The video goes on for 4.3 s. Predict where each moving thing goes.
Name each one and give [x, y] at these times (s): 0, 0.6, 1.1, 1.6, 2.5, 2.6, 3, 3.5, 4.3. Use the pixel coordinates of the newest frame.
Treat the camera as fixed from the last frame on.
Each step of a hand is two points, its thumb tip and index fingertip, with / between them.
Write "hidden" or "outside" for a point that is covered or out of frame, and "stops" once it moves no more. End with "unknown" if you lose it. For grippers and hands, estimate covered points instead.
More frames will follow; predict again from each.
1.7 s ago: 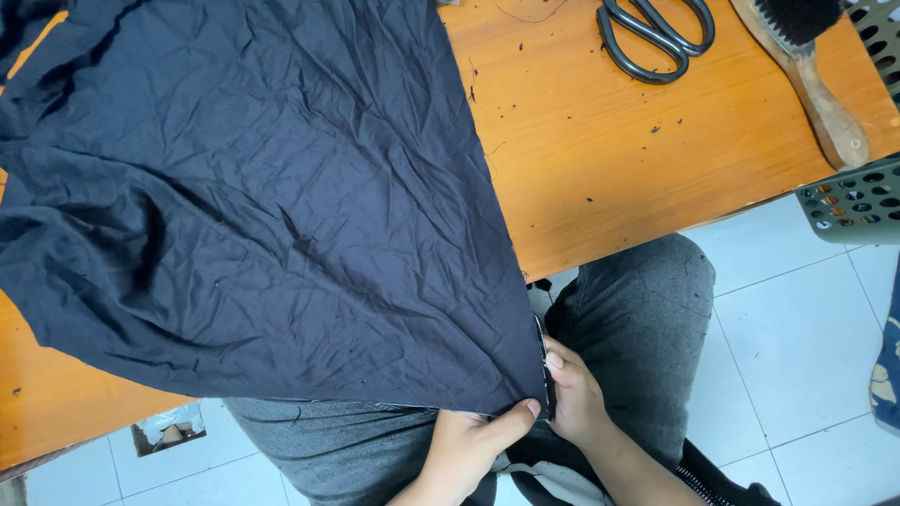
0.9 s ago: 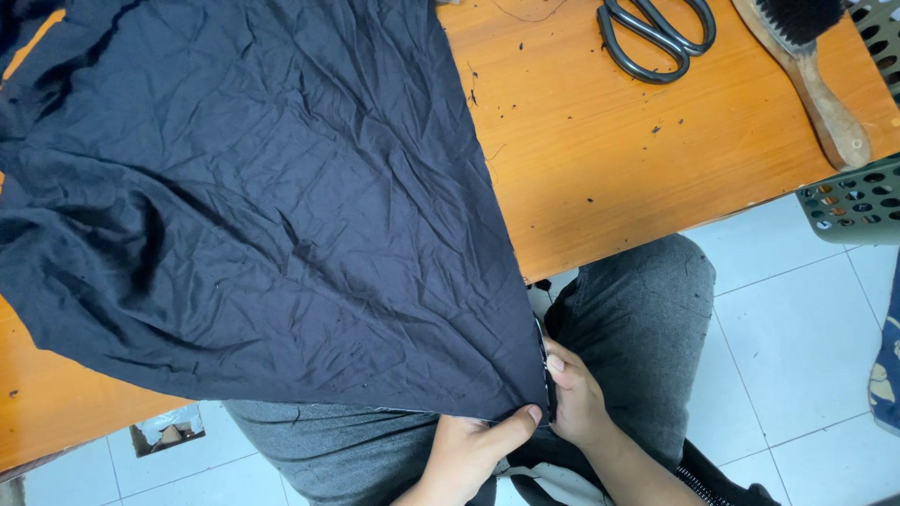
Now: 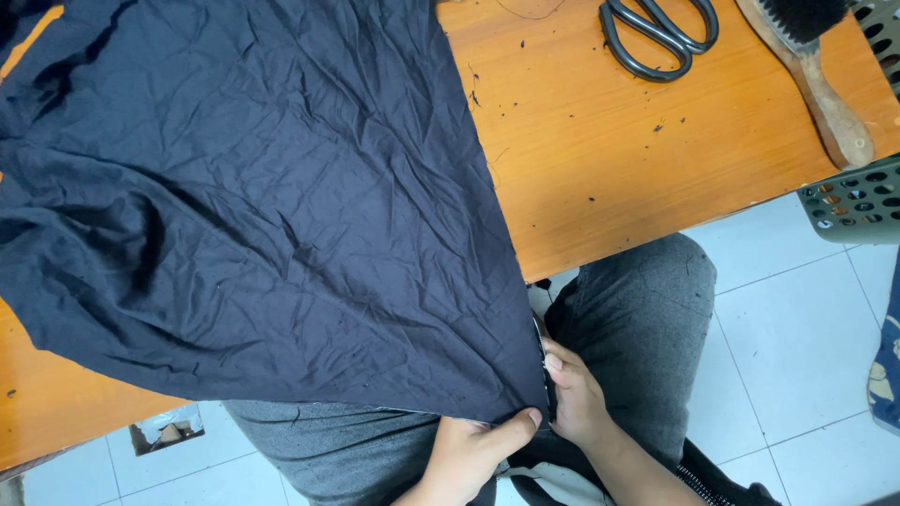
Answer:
small metal thread snips: [546, 364] [546, 365] [544, 360] [543, 359] [548, 359] [556, 357] [584, 368] [560, 380] [524, 375]
left hand: [536, 413]/[538, 391] [536, 415]/[538, 387] [536, 414]/[537, 390] [537, 413]/[537, 383] [535, 409]/[528, 368] [535, 405]/[526, 367] [528, 398]/[517, 356] [508, 372]/[489, 338] [508, 372]/[480, 334]
right hand: [546, 358]/[507, 339] [546, 354]/[504, 342] [544, 352]/[503, 334] [544, 350]/[502, 327] [559, 350]/[521, 342] [579, 351]/[541, 358] [527, 374]/[567, 379] [558, 382]/[536, 402] [534, 364]/[509, 358]

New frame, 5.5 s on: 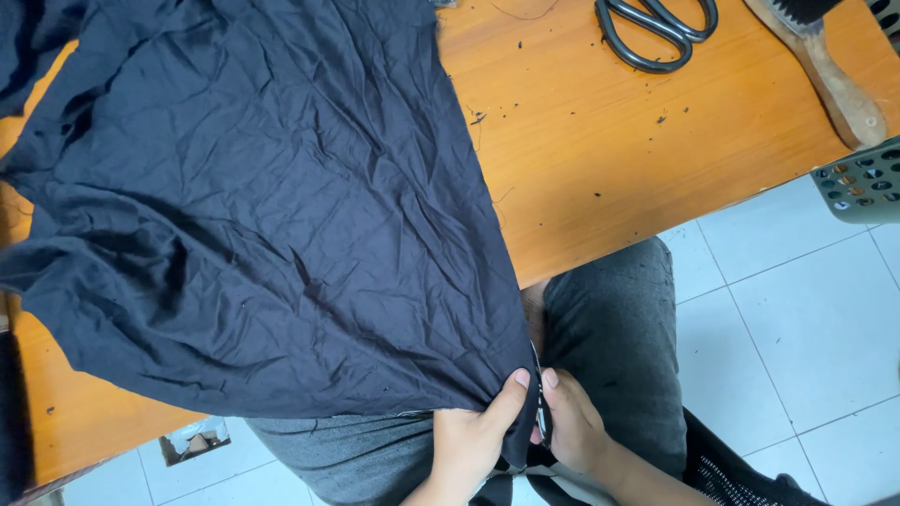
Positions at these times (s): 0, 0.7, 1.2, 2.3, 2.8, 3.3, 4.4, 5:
small metal thread snips: [541, 395] [541, 396] [541, 395] [540, 393] [541, 388] [538, 382] stops
left hand: [524, 375]/[526, 399] [522, 377]/[528, 404] [519, 377]/[519, 382] [522, 377]/[532, 406] [524, 378]/[528, 395] [523, 379]/[530, 400] [523, 381]/[525, 378] [522, 381]/[531, 394]
right hand: [543, 370]/[532, 430] [544, 372]/[532, 422] [545, 371]/[533, 417] [542, 369]/[532, 424] [545, 364]/[536, 421] [542, 363]/[536, 423] [542, 357]/[536, 417] [545, 355]/[536, 411]

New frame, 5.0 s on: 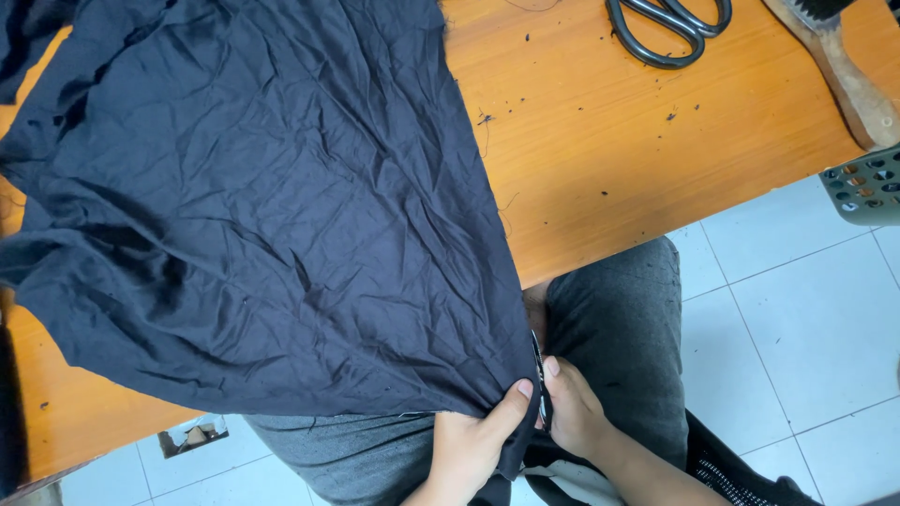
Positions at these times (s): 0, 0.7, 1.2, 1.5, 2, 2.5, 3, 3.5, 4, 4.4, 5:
small metal thread snips: [541, 379] [539, 376] [542, 377] [542, 376] [540, 369] [538, 363] [538, 360] [538, 349] [558, 351] [545, 369] [540, 355]
left hand: [524, 385]/[533, 399] [525, 390]/[527, 377] [527, 392]/[518, 362] [527, 393]/[524, 369] [528, 395]/[512, 353] stops
right hand: [547, 359]/[537, 416] [542, 358]/[537, 418] [545, 358]/[541, 416] [546, 356]/[540, 417] [548, 351]/[515, 388] [547, 350]/[497, 369] [549, 349]/[498, 360] [547, 341]/[496, 359] [571, 336]/[549, 384] [550, 348]/[507, 379] [548, 343]/[503, 359]

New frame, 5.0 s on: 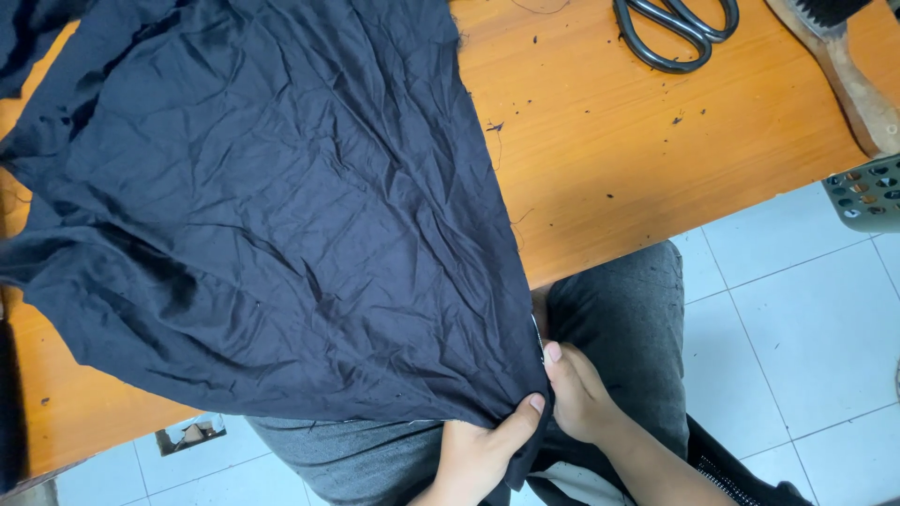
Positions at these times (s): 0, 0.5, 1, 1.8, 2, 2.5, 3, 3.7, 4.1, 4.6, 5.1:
small metal thread snips: [541, 356] [545, 355] [545, 348] [548, 347] stops
left hand: [536, 400]/[519, 354] [537, 404]/[516, 353] [540, 406]/[518, 353] [543, 410]/[516, 353] [545, 411]/[523, 355] [545, 412]/[525, 355] [548, 413]/[522, 353] stops
right hand: [549, 344]/[504, 359] [554, 339]/[497, 348] [551, 338]/[501, 358] [558, 333]/[508, 355] [556, 332]/[508, 358] [555, 330]/[514, 363] [557, 326]/[508, 351] [565, 327]/[517, 350] [563, 334]/[516, 358] [559, 337]/[512, 362] [559, 337]/[518, 371]

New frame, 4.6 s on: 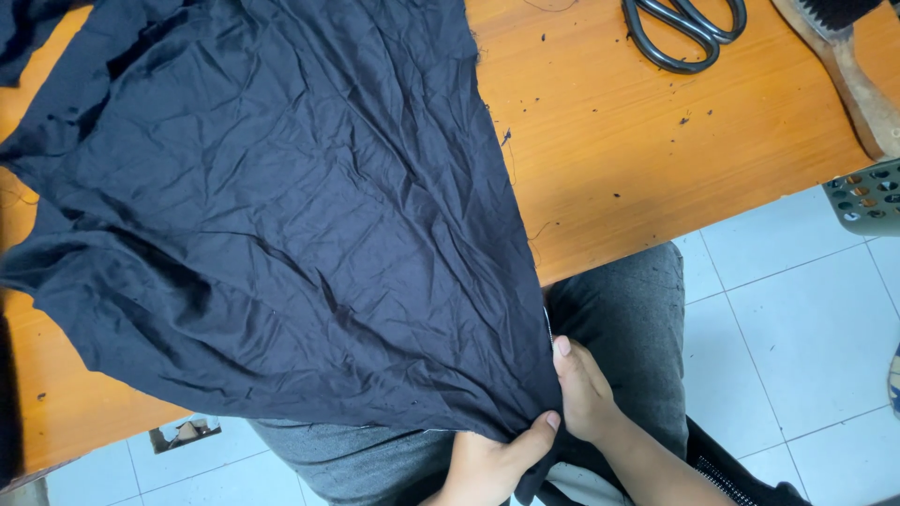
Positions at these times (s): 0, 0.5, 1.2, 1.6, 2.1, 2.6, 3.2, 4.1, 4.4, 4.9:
small metal thread snips: [551, 342] [551, 340] [550, 331] [549, 330] [551, 331] [548, 326] stops
left hand: [553, 415]/[529, 352] [554, 417]/[531, 355] [554, 418]/[531, 356] [553, 419]/[528, 354] [554, 422]/[529, 356] [557, 424]/[531, 359] [559, 428]/[529, 360] [560, 437]/[519, 372] [562, 442]/[523, 373] [562, 447]/[519, 376]
right hand: [561, 337]/[514, 361] [562, 337]/[520, 370] [560, 327]/[512, 356] [557, 327]/[532, 372] [561, 323]/[512, 346] [559, 323]/[518, 359] [560, 321]/[510, 344] [561, 319]/[517, 341] [559, 320]/[517, 351] [560, 320]/[518, 351]

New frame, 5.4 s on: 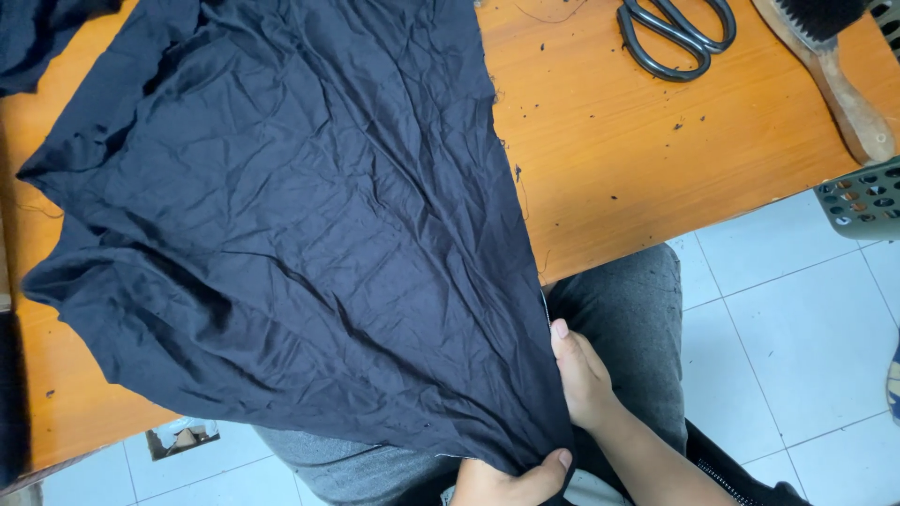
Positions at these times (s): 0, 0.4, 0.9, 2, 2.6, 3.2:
right hand: [560, 321]/[515, 352] [559, 322]/[518, 347] [560, 324]/[527, 356] [558, 320]/[520, 355] [558, 319]/[522, 362] [563, 324]/[542, 356]

